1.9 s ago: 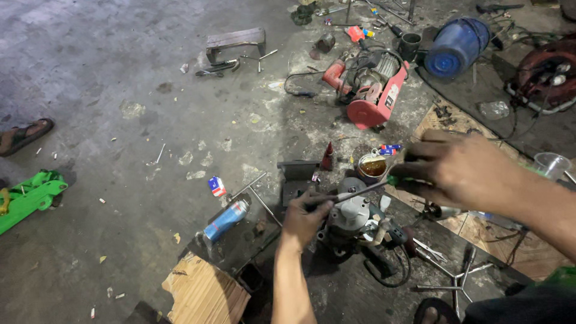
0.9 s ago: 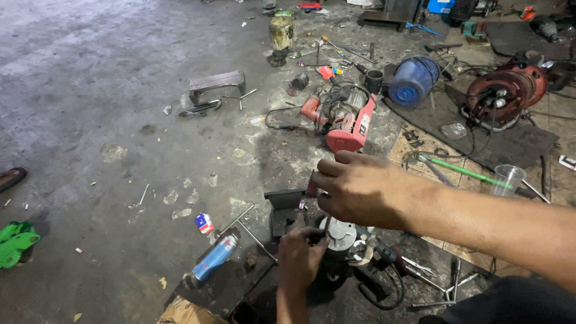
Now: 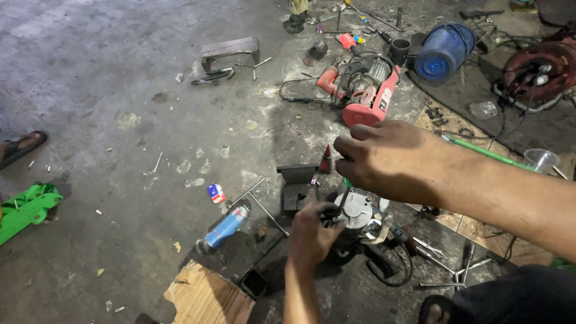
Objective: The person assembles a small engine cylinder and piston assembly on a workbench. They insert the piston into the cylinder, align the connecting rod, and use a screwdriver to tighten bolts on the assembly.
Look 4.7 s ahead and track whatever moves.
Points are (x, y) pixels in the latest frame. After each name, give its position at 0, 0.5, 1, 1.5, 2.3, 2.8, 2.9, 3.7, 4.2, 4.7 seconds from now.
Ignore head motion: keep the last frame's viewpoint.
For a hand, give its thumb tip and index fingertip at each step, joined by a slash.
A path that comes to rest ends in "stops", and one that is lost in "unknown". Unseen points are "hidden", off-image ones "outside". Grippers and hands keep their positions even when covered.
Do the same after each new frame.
green-handled screwdriver: (347, 187) (344, 194) (354, 187) (349, 173) (349, 175) (354, 176) (353, 178) (356, 176) (357, 177) (361, 178)
left hand: (344, 224)/(336, 208) (343, 216)/(337, 208) (341, 213)/(334, 206) (343, 208)/(334, 200) (346, 208)/(334, 193) (346, 208)/(340, 201) (347, 207)/(342, 200) (348, 210)/(342, 203) (348, 210)/(343, 202) (349, 211)/(339, 201)
right hand: (361, 176)/(348, 167) (360, 183)/(337, 170) (329, 171)/(319, 158) (363, 147)/(337, 130) (360, 161)/(359, 150) (342, 167)/(330, 148) (346, 164)/(349, 148) (355, 161)/(353, 146) (360, 160)/(354, 147) (355, 156)/(370, 152)

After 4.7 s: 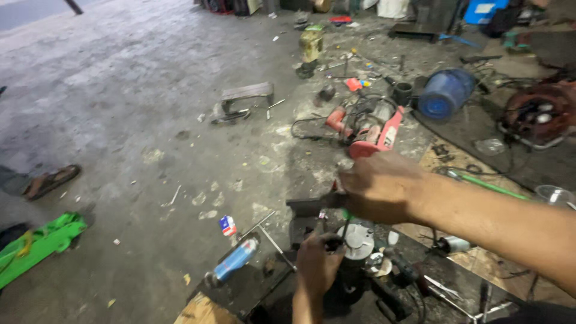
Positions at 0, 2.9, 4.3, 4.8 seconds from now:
green-handled screwdriver: (347, 217) hidden (438, 200) (457, 209)
metal motor assembly with silver end cap: (356, 251) hidden (394, 269) (421, 263)
left hand: (345, 248)/(335, 238) (355, 235)/(348, 220) (280, 255)/(281, 249) (383, 252)/(379, 238)

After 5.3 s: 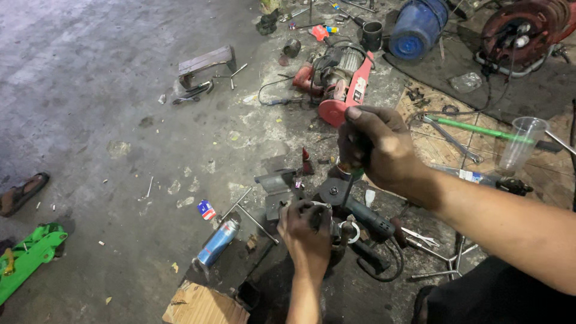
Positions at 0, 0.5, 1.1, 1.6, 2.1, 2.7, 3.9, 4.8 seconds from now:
green-handled screwdriver: (356, 173) (333, 177) (319, 180) (318, 180) (299, 184) (298, 190) (323, 180) (302, 176)
metal motor assembly with silver end cap: (331, 231) (320, 232) (307, 223) (306, 224) (303, 229) (297, 227) (285, 236) (295, 206)
left hand: (328, 213)/(319, 208) (327, 213)/(318, 208) (326, 210)/(316, 205) (325, 209)/(318, 206) (323, 212)/(316, 208) (324, 211)/(312, 209) (321, 207)/(311, 203) (324, 198)/(318, 195)
right hand: (353, 113)/(359, 136) (333, 118)/(338, 143) (313, 132)/(322, 152) (319, 126)/(314, 151) (292, 158)/(288, 166) (297, 174)/(323, 174) (334, 156)/(330, 143) (301, 155)/(299, 161)

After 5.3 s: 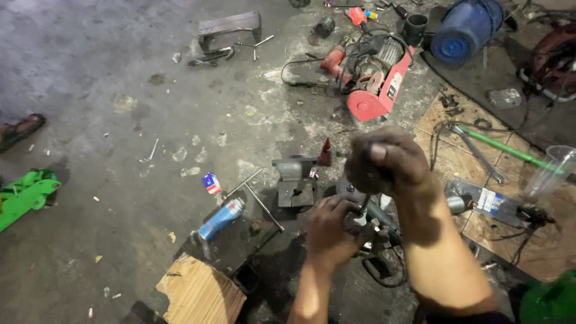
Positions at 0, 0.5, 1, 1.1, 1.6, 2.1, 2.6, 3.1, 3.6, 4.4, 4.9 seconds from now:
green-handled screwdriver: (371, 189) (382, 182) (380, 200) (387, 205) (385, 195) (381, 216) (376, 173) (389, 185) (385, 182) (377, 191) (392, 182)
right hand: (384, 152)/(378, 174) (407, 128)/(388, 154) (382, 191)/(379, 196) (377, 178)/(369, 184) (398, 173)/(394, 189) (403, 192)/(390, 198) (405, 126)/(393, 132) (434, 135)/(386, 147) (435, 187)/(386, 175) (385, 177)/(375, 177) (396, 145)/(384, 142)

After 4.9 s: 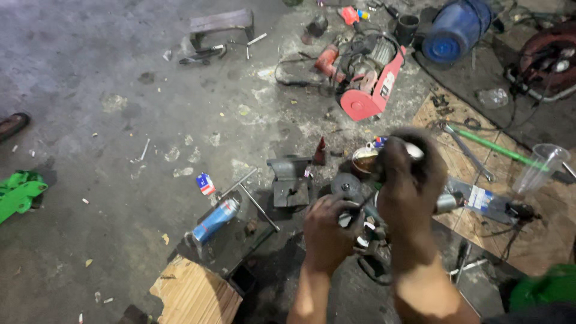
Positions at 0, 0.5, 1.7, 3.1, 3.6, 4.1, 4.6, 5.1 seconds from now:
green-handled screwdriver: (385, 182) (386, 186) (384, 189) (370, 178) (375, 176) (380, 175) (383, 196) (391, 211)
right hand: (389, 147)/(378, 144) (406, 184)/(383, 162) (402, 154)/(393, 163) (397, 162)/(379, 152) unknown

